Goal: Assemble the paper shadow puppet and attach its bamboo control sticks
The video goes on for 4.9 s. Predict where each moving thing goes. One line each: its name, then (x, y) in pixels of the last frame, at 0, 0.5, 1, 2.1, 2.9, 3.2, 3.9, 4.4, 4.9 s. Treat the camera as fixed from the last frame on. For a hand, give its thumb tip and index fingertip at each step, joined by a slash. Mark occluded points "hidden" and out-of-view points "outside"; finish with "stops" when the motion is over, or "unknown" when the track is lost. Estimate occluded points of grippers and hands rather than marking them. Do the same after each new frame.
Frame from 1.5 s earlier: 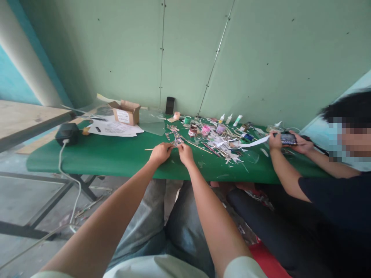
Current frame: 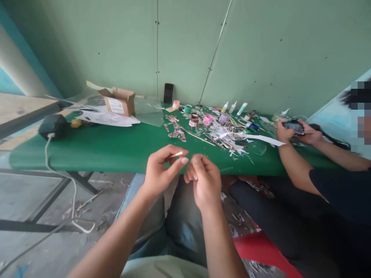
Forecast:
thin bamboo stick: (173, 156) (171, 189) (176, 194) (168, 195) (166, 195) (164, 197) (159, 191) stops
left hand: (188, 156)/(187, 155) (189, 182)/(186, 186) (188, 192)/(189, 196) (182, 205)/(186, 214) (183, 205)/(188, 212) (184, 202)/(189, 204) (179, 196)/(188, 194) stops
right hand: (196, 155)/(192, 168) (188, 181)/(182, 190) (185, 192)/(188, 200) (190, 206)/(191, 216) (193, 202)/(193, 212) (195, 201)/(193, 209) (195, 197)/(191, 205) (195, 199)/(193, 207) (194, 197)/(191, 202)

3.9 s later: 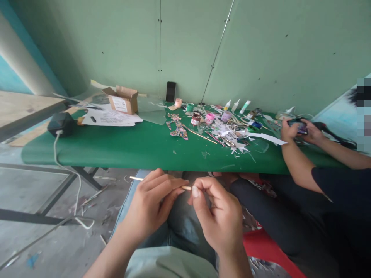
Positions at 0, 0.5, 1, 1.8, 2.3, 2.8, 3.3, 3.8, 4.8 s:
thin bamboo stick: (161, 183) (161, 185) (159, 185) (161, 187) (160, 188) (160, 189) (157, 188) (159, 189) (172, 119)
left hand: (180, 188)/(189, 186) (180, 190)/(188, 185) (179, 190)/(189, 183) (178, 192)/(191, 189) (180, 189)/(192, 184) (180, 191)/(191, 186) (178, 190)/(187, 185) (180, 193)/(187, 192) (186, 119)/(188, 120)
right hand: (195, 188)/(192, 196) (195, 190)/(193, 197) (194, 188)/(192, 193) (197, 191)/(194, 199) (200, 189)/(194, 196) (198, 190)/(194, 197) (195, 189)/(191, 195) (197, 194)/(193, 199) (192, 117)/(190, 120)

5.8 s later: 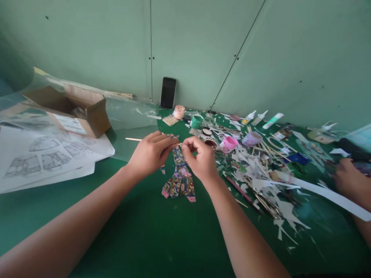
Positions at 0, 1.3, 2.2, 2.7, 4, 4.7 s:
left hand: (176, 145)/(178, 145) (178, 151)/(178, 153) stops
right hand: (185, 145)/(184, 150) (180, 149)/(180, 154) (179, 147)/(181, 154) (179, 149)/(179, 154) (178, 150)/(180, 156) (176, 151)/(181, 156)

